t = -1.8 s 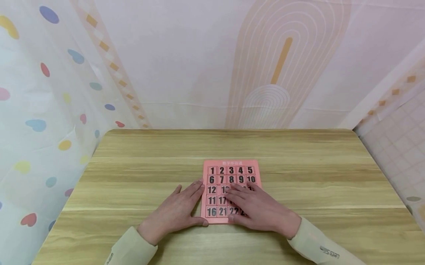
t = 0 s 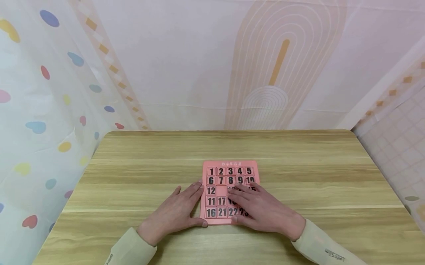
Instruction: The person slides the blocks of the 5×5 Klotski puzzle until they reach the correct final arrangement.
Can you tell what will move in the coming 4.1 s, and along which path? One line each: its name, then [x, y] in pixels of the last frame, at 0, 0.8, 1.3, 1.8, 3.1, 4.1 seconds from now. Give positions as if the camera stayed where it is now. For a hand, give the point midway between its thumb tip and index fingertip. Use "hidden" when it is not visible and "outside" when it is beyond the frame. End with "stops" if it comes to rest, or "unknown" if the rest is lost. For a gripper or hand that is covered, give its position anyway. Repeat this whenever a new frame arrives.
pink number 12 tile: [211, 191] [211, 191] [211, 191] [214, 191] [221, 191] [222, 190]
right hand: [219, 205] [207, 206] [204, 206] [206, 206] [213, 206] [242, 196]

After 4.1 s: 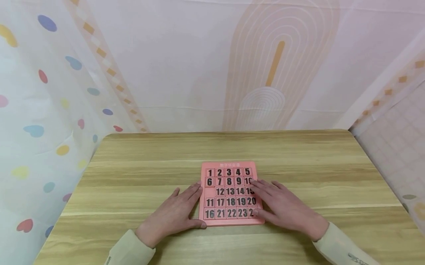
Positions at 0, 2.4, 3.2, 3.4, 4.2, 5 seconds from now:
pink number 11 tile: [210, 202] [210, 197] [210, 192] stops
left hand: [195, 204] [199, 212] [200, 209] [199, 209] [199, 218] [199, 227]

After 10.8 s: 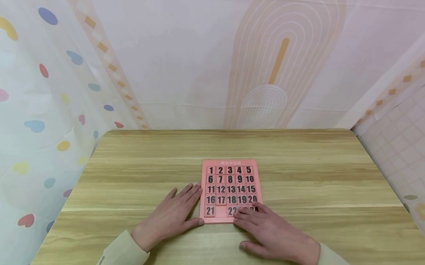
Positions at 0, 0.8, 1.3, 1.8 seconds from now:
pink number 22 tile: [232, 211] [225, 211] stops
right hand: [226, 231] [219, 231] stops

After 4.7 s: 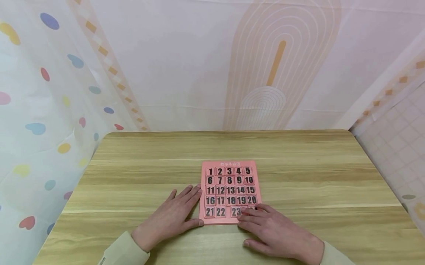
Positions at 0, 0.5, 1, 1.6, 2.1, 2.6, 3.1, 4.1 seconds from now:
right hand: [230, 231] [228, 231] [227, 231] [225, 232] [228, 230] [240, 226] [246, 225] [243, 227]

